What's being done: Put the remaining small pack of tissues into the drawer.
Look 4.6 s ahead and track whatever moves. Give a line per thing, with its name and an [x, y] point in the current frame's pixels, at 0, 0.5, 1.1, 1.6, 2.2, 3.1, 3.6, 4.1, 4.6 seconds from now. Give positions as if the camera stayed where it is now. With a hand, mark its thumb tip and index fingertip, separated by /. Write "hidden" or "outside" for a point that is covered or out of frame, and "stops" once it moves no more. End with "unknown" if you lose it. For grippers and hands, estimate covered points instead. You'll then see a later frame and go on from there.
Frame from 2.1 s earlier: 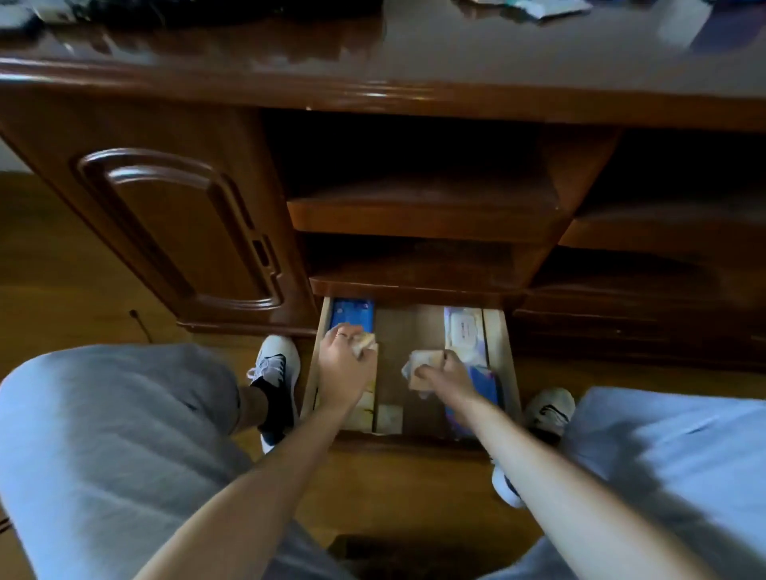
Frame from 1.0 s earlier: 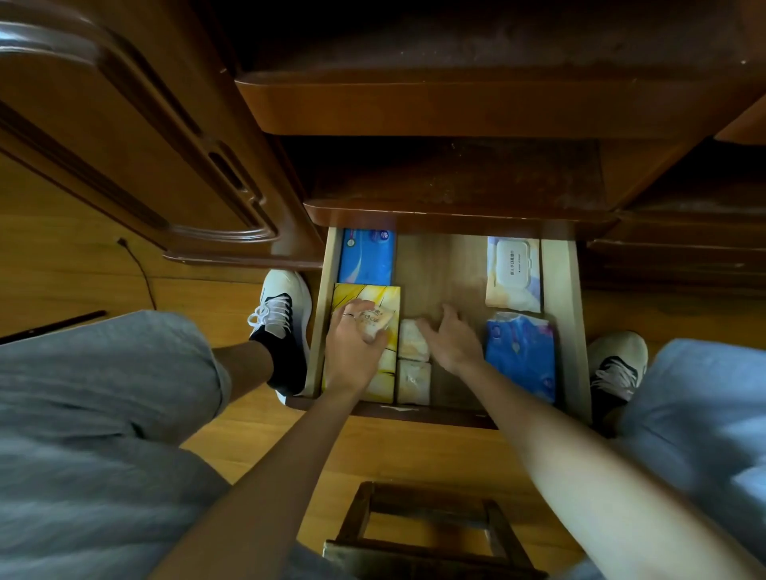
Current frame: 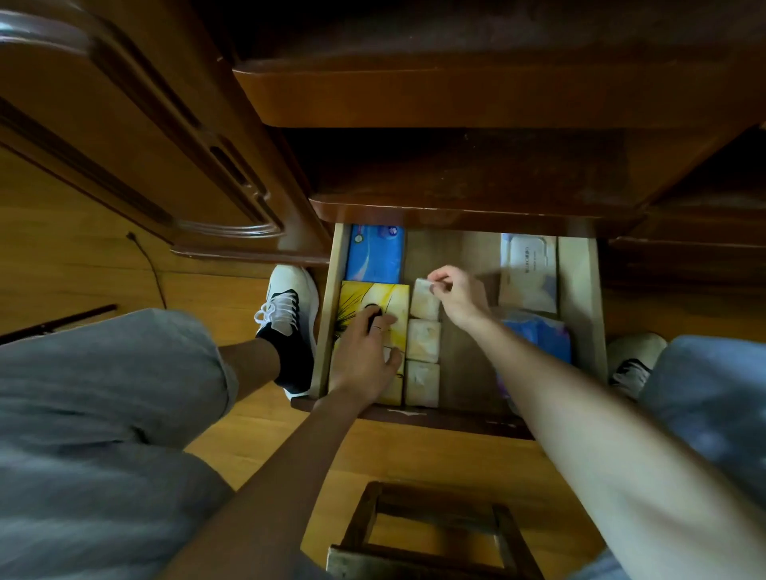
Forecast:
small cream tissue pack: hidden hidden outside outside outside outside [546, 91] [426, 282] [422, 296]
white and orange wet wipes pack: hidden hidden outside outside outside outside [624, 216] [486, 343] [534, 264]
left hand: [397, 348]/[391, 318] [402, 344]/[396, 314] [417, 130]/[428, 75] unknown
right hand: [432, 287]/[430, 280] [435, 292]/[442, 269] [653, 57]/[602, 57] unknown

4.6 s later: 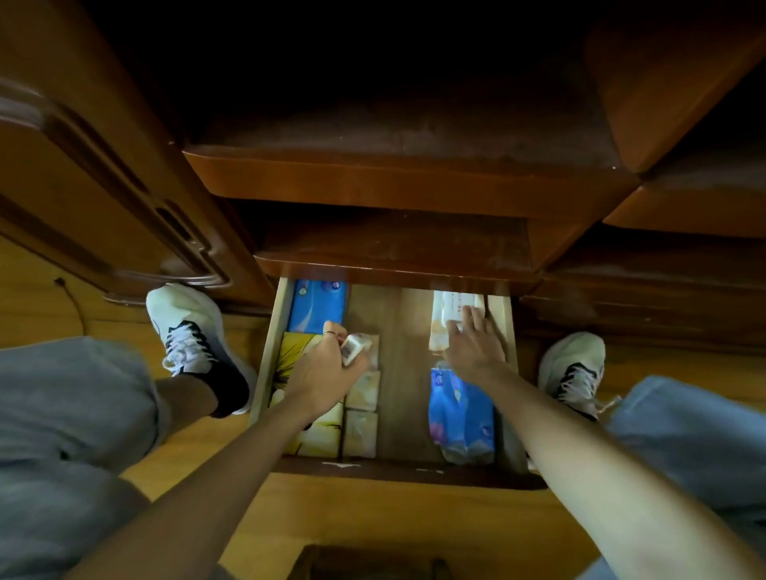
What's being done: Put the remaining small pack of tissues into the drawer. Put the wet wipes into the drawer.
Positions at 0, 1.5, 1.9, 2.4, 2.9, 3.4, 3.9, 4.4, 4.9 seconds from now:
small cream tissue pack: [353, 348] [375, 343] [364, 348] stops
left hand: [371, 349]/[350, 342] [321, 378]/[313, 345] [328, 378]/[323, 345] [323, 376]/[322, 348] [324, 372]/[323, 346] [328, 374]/[324, 349] [347, 243]/[362, 212] outside outside
right hand: [449, 346]/[453, 317] [378, 339]/[381, 325] [365, 345]/[386, 323] [357, 358]/[372, 384] [353, 344]/[368, 362] [411, 362]/[424, 344] [454, 273]/[438, 259] outside outside

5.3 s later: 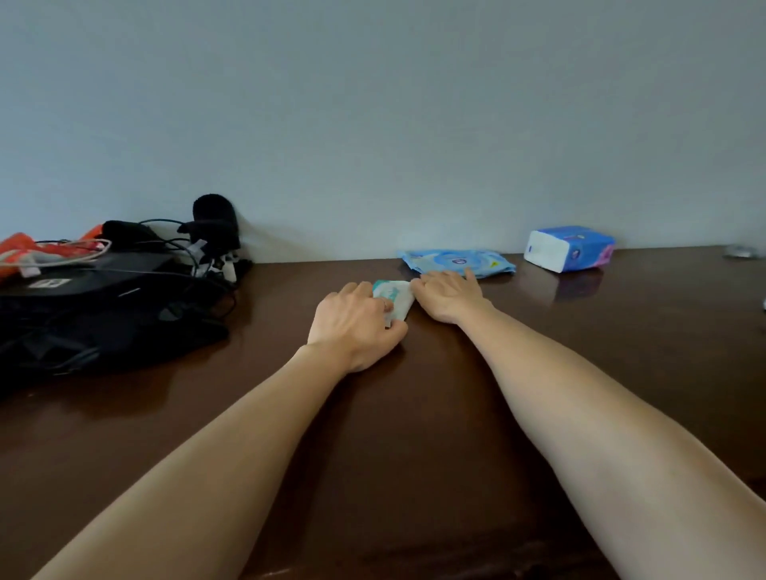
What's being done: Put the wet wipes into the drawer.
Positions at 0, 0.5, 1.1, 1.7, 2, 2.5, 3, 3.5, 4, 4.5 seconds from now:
small white and teal wipes packet: [393, 298] [359, 481] outside outside outside outside outside outside outside outside
flat light blue wet wipes pack: [458, 262] [460, 377] outside outside outside outside outside outside outside outside
left hand: [398, 315]/[388, 302] [419, 569]/[346, 448] outside outside outside outside outside outside outside outside
right hand: [420, 280]/[425, 299] [431, 411]/[428, 405] outside outside outside outside outside outside outside outside

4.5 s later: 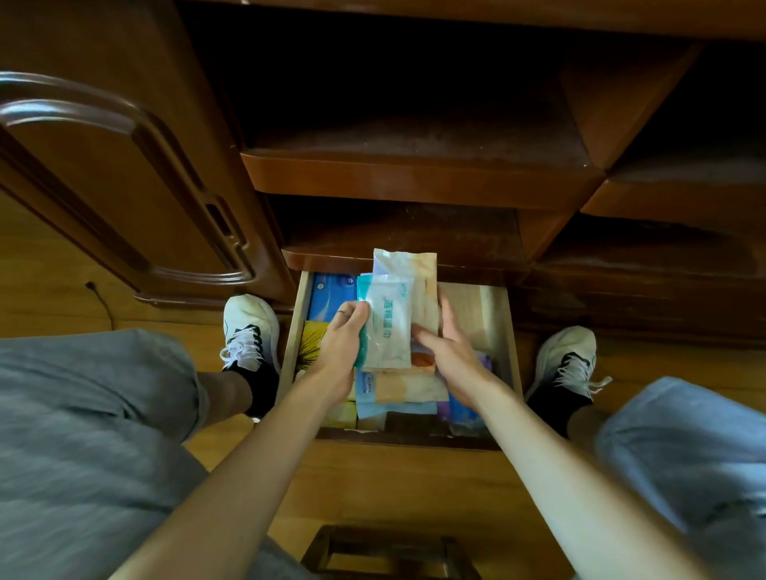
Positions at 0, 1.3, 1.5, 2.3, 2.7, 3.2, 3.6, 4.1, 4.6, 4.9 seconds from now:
white and orange wet wipes pack: [415, 299] [388, 333] [392, 332] [454, 330] [454, 320] [467, 333] [470, 335] [469, 343] stops
white lidded wet wipes pack: [409, 386] [414, 420] [420, 421] [450, 343] [456, 339] [467, 346] [472, 346] hidden hidden hidden
small white and teal wipes packet: [385, 321] [407, 339] [405, 340] [448, 310] [463, 308] [467, 309] stops
flat light blue wet wipes pack: [369, 390] [417, 285] [426, 290] [419, 353] [418, 304] [432, 302] stops
blue and purple soft pack: [467, 404] [467, 404] [467, 404] [467, 404] [463, 375] [469, 391] [468, 381] [471, 388] [469, 386] [461, 381]
left hand: [369, 304]/[370, 319] [388, 317]/[410, 328] [409, 325]/[414, 331] [451, 285]/[429, 288] [442, 321]/[424, 301] [447, 322]/[445, 296] [456, 317]/[451, 292] [454, 336]/[457, 304] [458, 328]/[466, 305] [443, 327]/[446, 314]
right hand: [406, 322]/[429, 285] [417, 337]/[433, 325] [417, 335]/[435, 322] [486, 339]/[497, 319] [445, 380]/[453, 347] [475, 415]/[477, 400] [465, 393]/[472, 376] [469, 418]/[471, 397] [457, 390]/[471, 380] [458, 370]/[472, 348]

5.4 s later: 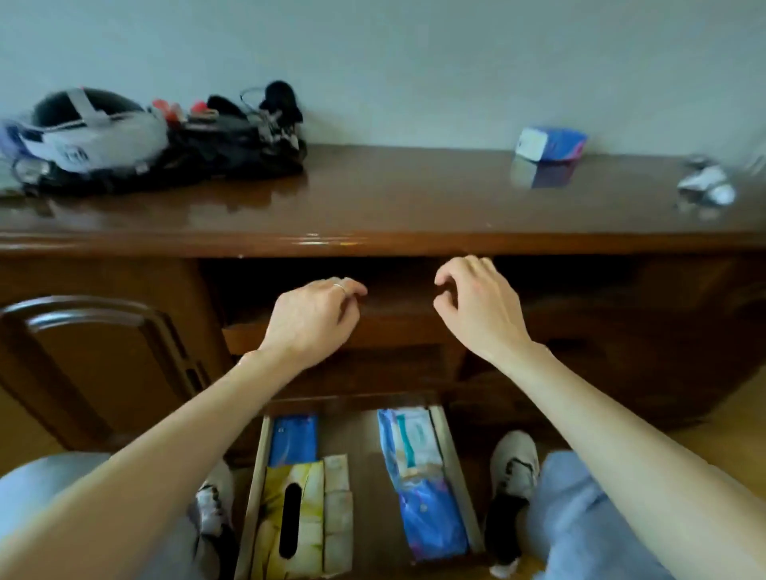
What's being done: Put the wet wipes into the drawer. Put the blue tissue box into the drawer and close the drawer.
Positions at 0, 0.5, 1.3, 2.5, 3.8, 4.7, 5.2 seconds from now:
blue tissue box: [551, 145] [551, 145] [544, 141] [539, 141] [428, 178] [396, 483] [376, 532]
left hand: [353, 299]/[362, 289] [424, 188]/[430, 185] [477, 175]/[466, 173] [480, 175]/[466, 163] [398, 159]/[393, 176] [319, 481]/[304, 464] [312, 510]/[303, 491]
right hand: [445, 292]/[443, 281] [477, 190]/[480, 219] [517, 159]/[542, 131] [524, 140]/[534, 127] [414, 197]/[449, 170] [394, 467]/[410, 449] [397, 524]/[397, 533]

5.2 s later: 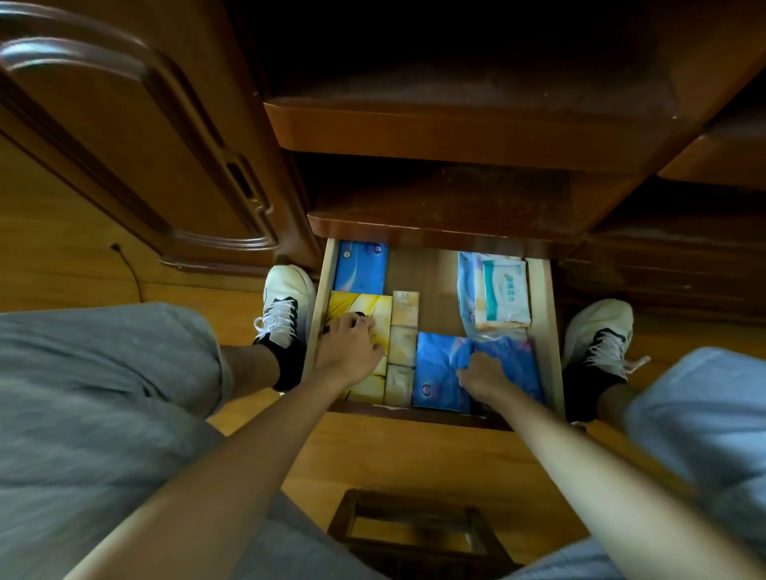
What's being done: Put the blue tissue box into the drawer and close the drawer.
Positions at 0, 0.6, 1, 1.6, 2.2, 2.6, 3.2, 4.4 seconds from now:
small cream tissue pack: [405, 309] [405, 309] [405, 309] [405, 309] [405, 309] [405, 309] [409, 324] [406, 311]
blue tissue box: [360, 268] [360, 268] [360, 268] [360, 268] [403, 265] [446, 274] [446, 291] [446, 303]
left hand: [379, 342]/[370, 321] [383, 345]/[382, 317] [382, 321]/[375, 288] [381, 320]/[358, 294] [379, 324]/[361, 302] [386, 323]/[378, 294] [420, 315]/[416, 295] [413, 315]/[402, 286]
right hand: [468, 369]/[464, 376] [435, 355]/[440, 336] [421, 323]/[429, 291] [388, 271]/[406, 268] [407, 252]/[417, 264] [455, 259]/[473, 263] [455, 293]/[477, 282] [456, 324]/[465, 307]

